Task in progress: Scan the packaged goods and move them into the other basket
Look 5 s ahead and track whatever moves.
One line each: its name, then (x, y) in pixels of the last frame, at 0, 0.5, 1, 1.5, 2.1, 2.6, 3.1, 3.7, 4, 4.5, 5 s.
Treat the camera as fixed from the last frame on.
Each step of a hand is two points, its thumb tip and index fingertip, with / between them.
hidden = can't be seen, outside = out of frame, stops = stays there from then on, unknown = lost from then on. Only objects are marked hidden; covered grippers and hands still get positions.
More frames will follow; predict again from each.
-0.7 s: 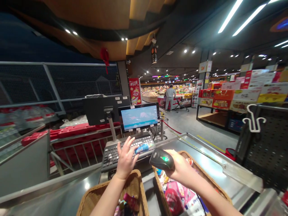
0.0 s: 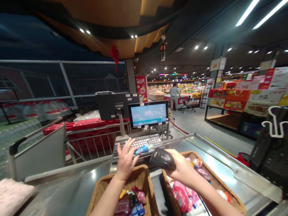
black barcode scanner: (162, 159) (149, 167) (140, 179) (139, 190) (184, 167) (202, 162) (200, 159) (202, 161) (203, 158) (192, 151) (178, 152)
small blue candy tube: (142, 150) (131, 164) (128, 193) hidden hidden hidden hidden hidden hidden hidden hidden
round red candy container: (180, 197) (180, 197) (180, 197) (180, 197) (180, 197) (180, 197) (180, 197) (185, 202) (182, 176) (169, 152) (154, 144)
left hand: (138, 153)/(139, 150) (126, 167)/(127, 165) (122, 199)/(124, 194) outside (162, 190)/(165, 181) (181, 188)/(185, 188) (181, 197)/(185, 191) (183, 197)/(185, 193) (181, 171)/(180, 171) (164, 148)/(163, 150) (148, 142)/(149, 144)
right hand: (170, 169)/(160, 160) (156, 176)/(148, 170) (146, 190)/(136, 179) (146, 202)/(139, 196) (192, 179)/(184, 171) (208, 173)/(200, 165) (207, 170)/(200, 162) (210, 173)/(202, 164) (207, 168)/(200, 158) (197, 161)/(189, 150) (183, 161)/(175, 153)

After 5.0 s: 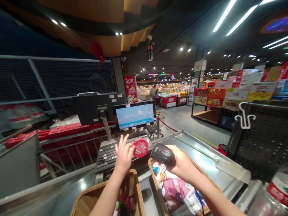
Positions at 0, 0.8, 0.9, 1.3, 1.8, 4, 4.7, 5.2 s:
black barcode scanner: (163, 154) (150, 162) (149, 163) (144, 167) (130, 183) (190, 156) (182, 150) (175, 151)
round red candy container: (140, 148) (125, 153) (123, 153) (118, 161) (107, 193) hidden hidden hidden
slim white and blue candy pack: hidden hidden hidden hidden hidden hidden (158, 149) (150, 148)
right hand: (168, 163)/(160, 155) (157, 172)/(147, 162) (156, 173)/(146, 163) (151, 177)/(141, 167) (138, 192)/(130, 190) (194, 165)/(187, 153) (187, 159)/(180, 149) (180, 160)/(172, 149)

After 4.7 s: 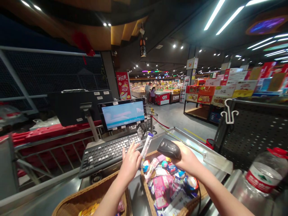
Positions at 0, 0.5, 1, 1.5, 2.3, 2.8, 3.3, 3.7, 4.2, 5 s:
black barcode scanner: (169, 149) (162, 150) (159, 152) (143, 162) (114, 195) (109, 210) (154, 166) (175, 158) (179, 154) (167, 147)
slim white and blue candy pack: (146, 149) (138, 148) (134, 149) (120, 162) (93, 213) outside hidden hidden hidden hidden
left hand: (141, 155)/(141, 160) (133, 154)/(133, 159) (129, 155)/(128, 160) (114, 169)/(114, 175) outside outside (132, 199)/(135, 192) (171, 199)/(174, 196) unknown
right hand: (174, 158)/(167, 148) (167, 159)/(159, 148) (164, 161)/(156, 152) (148, 171)/(139, 162) (124, 203)/(118, 203) outside/(109, 213) (160, 177)/(150, 168) (181, 168)/(173, 160) (182, 162)/(176, 154) (172, 156)/(166, 145)

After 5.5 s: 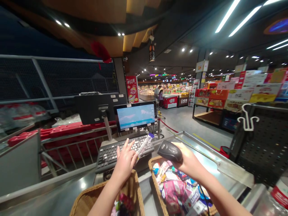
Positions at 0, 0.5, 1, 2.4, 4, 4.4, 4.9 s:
black barcode scanner: (170, 152) (162, 155) (157, 158) (122, 192) (190, 158) (186, 158) (167, 157)
slim white and blue candy pack: (144, 146) (137, 146) (133, 148) (111, 208) (108, 204) stops
flat pink candy packet: hidden hidden hidden hidden hidden (165, 173) (148, 153)
left hand: (136, 153)/(136, 160) (127, 155)/(127, 161) (122, 159)/(122, 166) outside unknown
right hand: (174, 161)/(167, 151) (166, 163)/(158, 150) (162, 167)/(153, 154) (131, 202)/(122, 198) (197, 168)/(188, 160) (191, 168)/(182, 154) (172, 167)/(163, 152)

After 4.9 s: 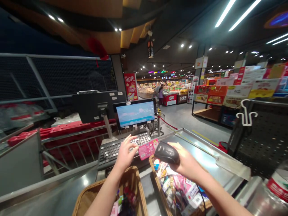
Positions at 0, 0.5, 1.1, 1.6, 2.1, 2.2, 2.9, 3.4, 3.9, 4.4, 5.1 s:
black barcode scanner: (167, 153) (148, 165) (143, 169) (136, 173) (136, 173) (142, 168) (185, 156) (190, 152) (187, 152) (182, 150) (165, 148)
flat pink candy packet: (148, 149) (132, 147) (125, 152) (118, 179) (116, 209) stops
flat pink candy packet: hidden hidden hidden hidden hidden hidden hidden (181, 179) (174, 167) (158, 150) (139, 144)
left hand: (137, 147)/(138, 151) (118, 149)/(119, 153) (109, 155)/(111, 159) (100, 182)/(101, 189) (95, 213)/outside (98, 211)/(100, 212) (179, 192)/(177, 175) (185, 191)/(180, 173) (169, 174)/(168, 161) (151, 156)/(151, 146) (132, 152)/(132, 143)
right hand: (172, 163)/(163, 149) (155, 175)/(145, 164) (152, 178)/(141, 171) (144, 181)/(136, 179) (144, 182)/(136, 178) (149, 178)/(142, 174) (191, 165)/(183, 154) (196, 161)/(187, 151) (191, 160)/(182, 146) (187, 160)/(180, 147) (170, 157)/(163, 147)

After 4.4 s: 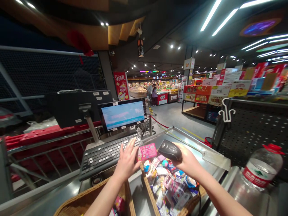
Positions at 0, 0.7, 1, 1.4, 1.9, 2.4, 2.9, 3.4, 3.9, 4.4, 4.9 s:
black barcode scanner: (170, 151) (153, 150) (147, 153) (141, 159) (127, 170) (110, 189) (101, 202) (120, 189) (176, 158) (188, 153) (187, 152)
flat pink candy packet: (147, 152) (126, 148) (120, 150) (112, 154) (98, 170) (82, 204) outside outside outside hidden hidden
left hand: (139, 159)/(139, 149) (118, 157)/(118, 147) (111, 160)/(111, 150) (103, 165)/(103, 154) (87, 182)/(88, 169) outside/(71, 205) outside outside (160, 188)/(160, 179) (176, 177)/(177, 175) (159, 169)/(164, 169)
right hand: (175, 160)/(169, 147) (157, 159)/(151, 149) (151, 162)/(145, 150) (146, 166)/(138, 155) (134, 180)/(125, 168) (117, 199)/(107, 194) (108, 213)/(96, 199) (126, 203)/(119, 193) (178, 168)/(173, 157) (192, 162)/(186, 153) (190, 160)/(185, 152)

